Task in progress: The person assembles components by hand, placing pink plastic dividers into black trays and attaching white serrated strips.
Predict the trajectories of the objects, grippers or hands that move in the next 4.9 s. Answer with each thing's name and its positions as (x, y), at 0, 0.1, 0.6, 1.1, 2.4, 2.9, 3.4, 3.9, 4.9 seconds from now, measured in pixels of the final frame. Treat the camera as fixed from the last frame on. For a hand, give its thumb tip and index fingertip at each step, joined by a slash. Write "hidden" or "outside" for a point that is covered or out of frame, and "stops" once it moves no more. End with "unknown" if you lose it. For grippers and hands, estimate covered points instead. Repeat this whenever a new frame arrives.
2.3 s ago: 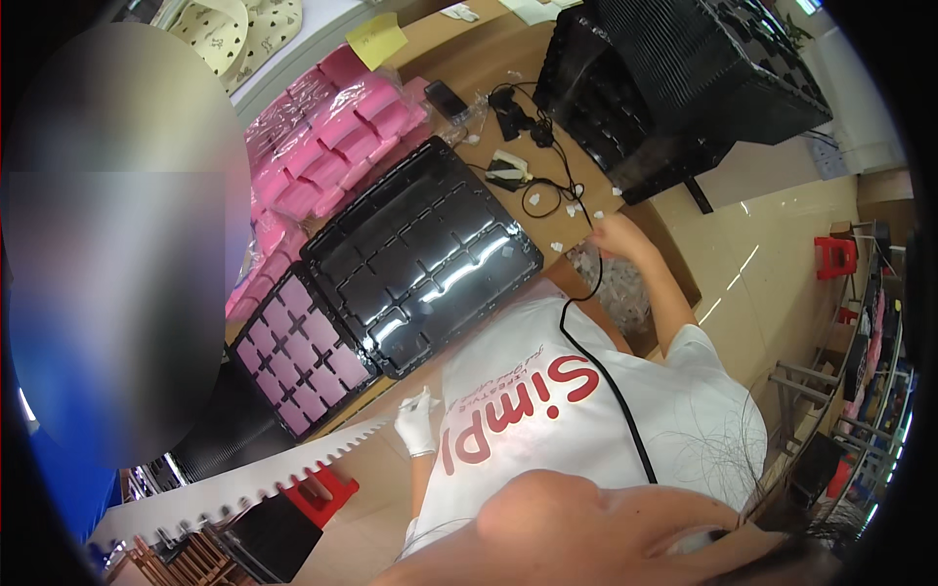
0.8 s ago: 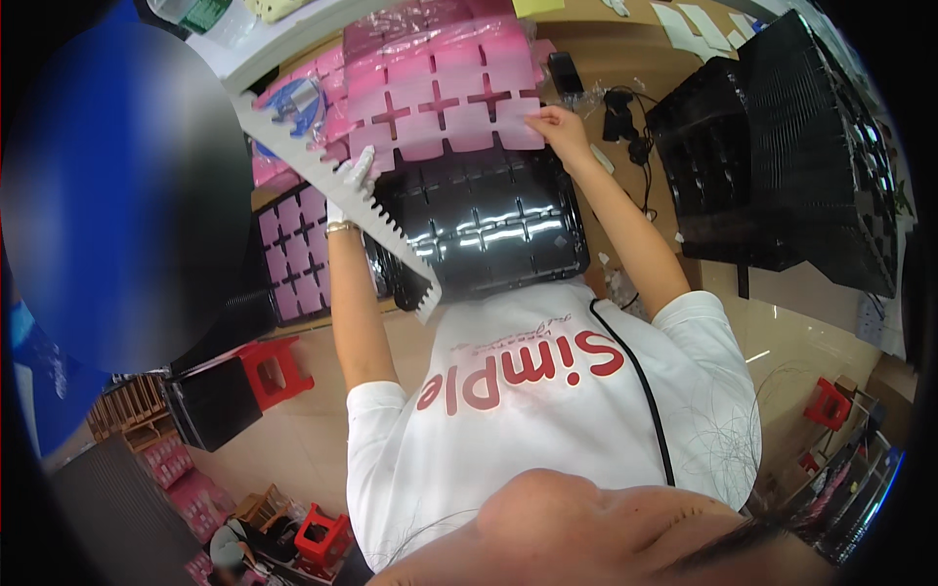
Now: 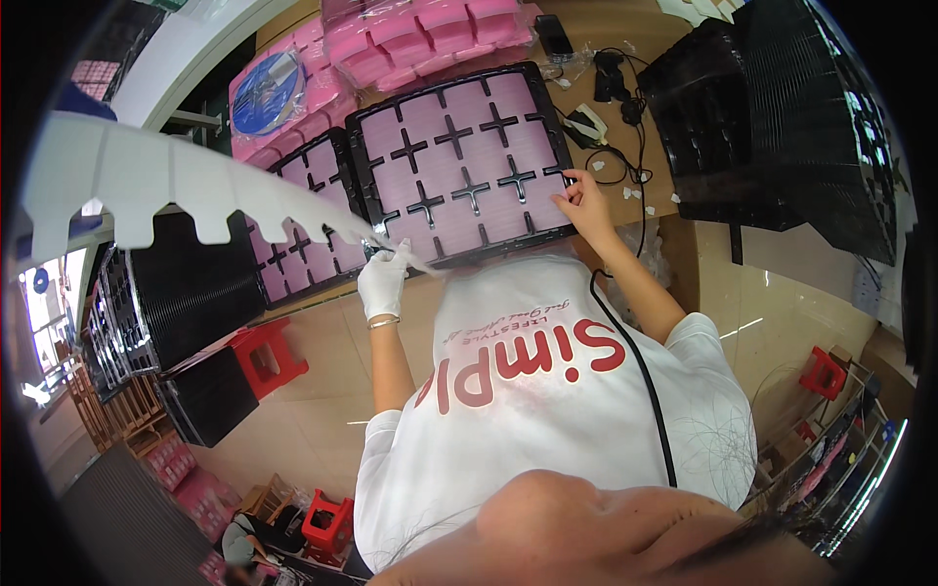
pink foam divider sheet: (462, 164) (461, 164) (464, 163) (461, 161) (303, 215) (296, 224) stops
black plastic tray: (463, 167) (463, 167) (463, 167) (463, 167) (305, 218) (302, 225) stops
white serrated strip: (271, 198) (271, 198) (271, 198) (271, 198) (271, 198) (271, 198) (379, 134) (324, 161) (392, 126)
left hand: (408, 242)/(399, 261) (409, 242)/(398, 263) (387, 156)/(370, 140) (410, 232)/(406, 211) (257, 266)/(245, 271) (381, 229)/(364, 200) (388, 215)/(390, 210) (398, 226)/(402, 228) (376, 228)/(376, 226)
right hand: (552, 196)/(563, 174) (552, 195)/(565, 172) (521, 115)/(520, 89) (554, 197)/(538, 172) (589, 178)/(594, 156) (547, 175)/(550, 147) (445, 241)/(425, 223) (427, 244)/(430, 238) (389, 125)/(392, 122)

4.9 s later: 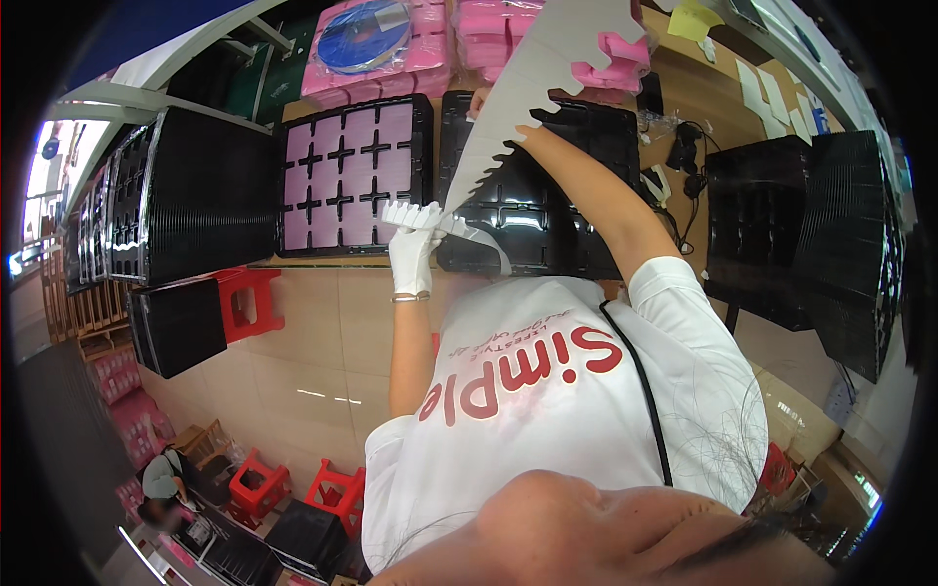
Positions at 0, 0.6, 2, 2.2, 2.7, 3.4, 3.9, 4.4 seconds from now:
white serrated strip: (498, 117) (497, 134) (511, 171) (521, 171) (527, 174) (456, 118) (468, 113) (481, 113)
small white adhesive tab: hidden hidden hidden hidden hidden (555, 181) (602, 130) (592, 183)
left hand: (435, 210)/(433, 208) (431, 213)/(429, 211) (427, 243)/(423, 236) (428, 244)/(424, 235) (444, 239)/(444, 232) (496, 202)/(496, 212) (503, 204)/(502, 215) (510, 210)/(504, 219)
right hand: (470, 114)/(473, 112) (487, 145)/(483, 142) (468, 233)/(470, 227) (465, 231)/(468, 222) (488, 233)/(487, 234) (561, 183)/(563, 179) (603, 126)/(609, 125) (597, 177)/(593, 173)

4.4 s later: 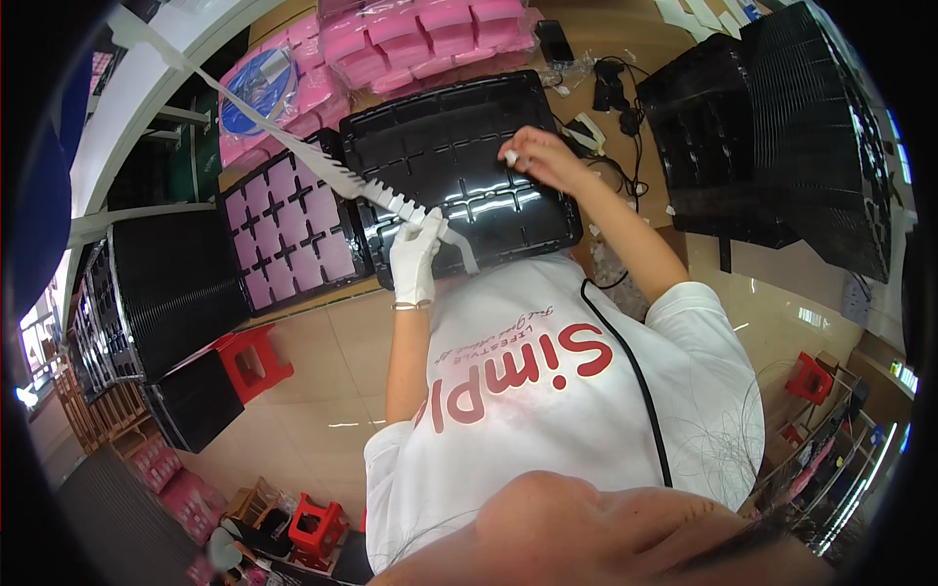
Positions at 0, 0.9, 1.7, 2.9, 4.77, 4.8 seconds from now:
pink foam divider sheet: hidden hidden hidden (426, 29) (453, 173) (453, 173)
white serrated strip: (315, 161) (362, 164) (352, 195) (276, 196) (352, 164) (352, 164)
left hand: (434, 213)/(434, 223) (443, 223)/(442, 233) (429, 250)/(428, 257) (395, 303)/(394, 304) (402, 239)/(372, 238) (403, 239)/(372, 237)
right hand: (514, 149)/(508, 146) (554, 207)/(561, 203) (659, 249)/(658, 249) (459, 37)/(459, 22) (539, 202)/(548, 186) (540, 203)/(549, 185)

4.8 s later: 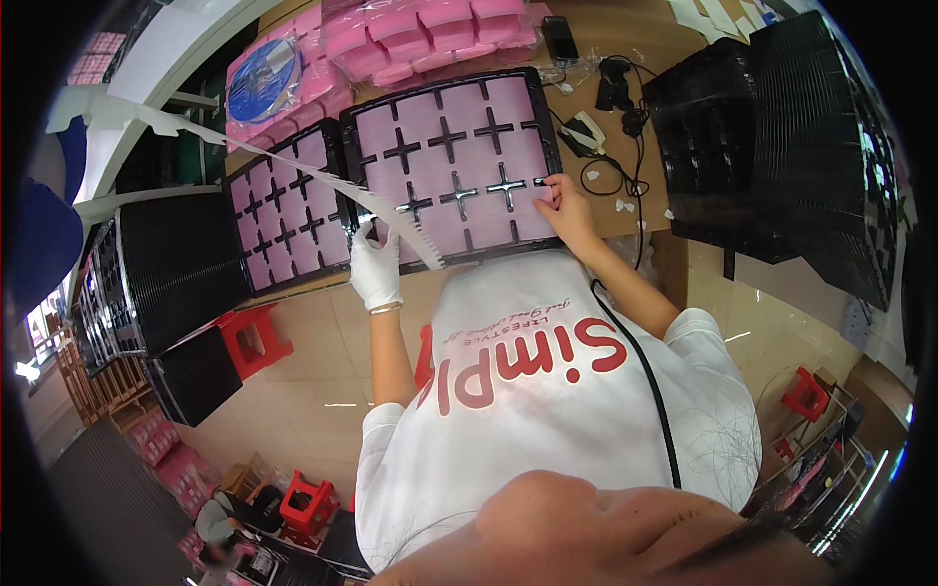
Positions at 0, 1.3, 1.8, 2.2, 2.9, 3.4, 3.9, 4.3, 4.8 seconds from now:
pink foam divider sheet: (451, 166) (453, 168) (399, 181) (291, 207) stops
black plastic tray: (453, 168) (453, 171) (400, 184) (296, 208) (290, 215) stops
red plastic stool: (425, 356) (425, 356) (425, 356) (425, 356) (425, 356) (425, 356) (425, 356) (484, 332) (481, 359)
left hand: (397, 230)/(368, 226) (383, 263)/(371, 252) (306, 251)/(299, 254) (241, 277)/(238, 283) (359, 199)/(345, 181) (324, 319)/(327, 320) (450, 333)/(464, 337) (458, 286)/(455, 285) (501, 282)/(500, 283)
right hand: (535, 200)/(545, 182) (556, 229)/(544, 207) (560, 180)/(574, 147) (582, 183)/(589, 157) (538, 197)/(546, 170) (657, 188)/(658, 185) (647, 177)/(644, 181) (651, 180)/(647, 187) (652, 191)/(655, 192)

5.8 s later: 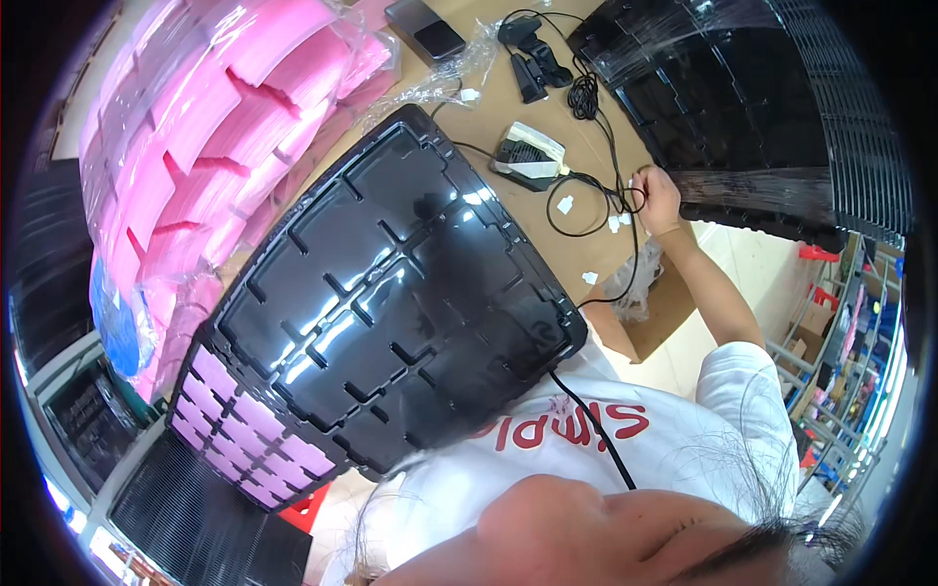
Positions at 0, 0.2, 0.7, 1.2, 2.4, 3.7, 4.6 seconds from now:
red plastic stool: hidden hidden hidden (471, 325) (479, 404) stops
small white adhesive tab: hidden hidden hidden hidden hidden (314, 417) (240, 269)
left hand: (468, 269)/(469, 270) (462, 258)/(463, 259) (452, 282)/(454, 281) (462, 326)/(450, 321) (473, 399)/(469, 392) (321, 474)/(316, 456) (327, 455)/(330, 438)
right hand: (633, 172)/(641, 177) (633, 173)/(641, 176) (631, 158)/(639, 159) (623, 146)/(633, 146) (638, 140)/(636, 134) (319, 414)/(317, 403) (234, 272)/(227, 247)

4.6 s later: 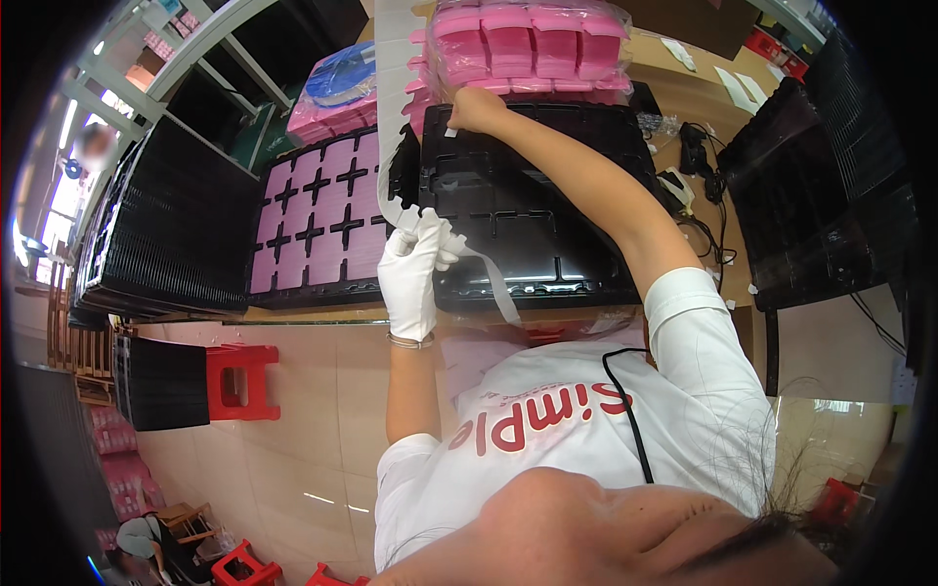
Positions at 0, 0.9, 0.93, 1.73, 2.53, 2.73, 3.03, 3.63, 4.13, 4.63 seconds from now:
white serrated strip: (391, 125) (391, 129) (393, 127) (387, 100) (400, 137) (399, 152) (359, 169) (367, 177) (457, 139) (457, 120)
small white adhesive tab: hidden (475, 220) (477, 218) (602, 125) hidden hidden hidden hidden hidden hidden
small white adhesive tab: hidden hidden hidden hidden (486, 227) (474, 241) (448, 262) hidden hidden hidden
small white adhesive tab: hidden hidden hidden hidden hidden hidden hidden hidden (483, 229) (641, 247)
left hand: (429, 215)/(435, 221) (448, 191)/(455, 201) (450, 190)/(457, 200) (465, 203)/(464, 212) (466, 216)/(460, 219) (445, 216)/(451, 221) (384, 224)/(391, 247) (392, 235)/(395, 254) (463, 204)/(468, 209) (517, 204)/(511, 210)
right hand: (450, 127)/(457, 115) (489, 225)/(494, 218) (492, 225)/(494, 219) (604, 120)/(611, 117) (501, 225)/(490, 224) (484, 238)/(482, 232) (456, 256)/(457, 250) (458, 268)/(459, 261) (494, 231)/(497, 223) (648, 248)/(651, 245)

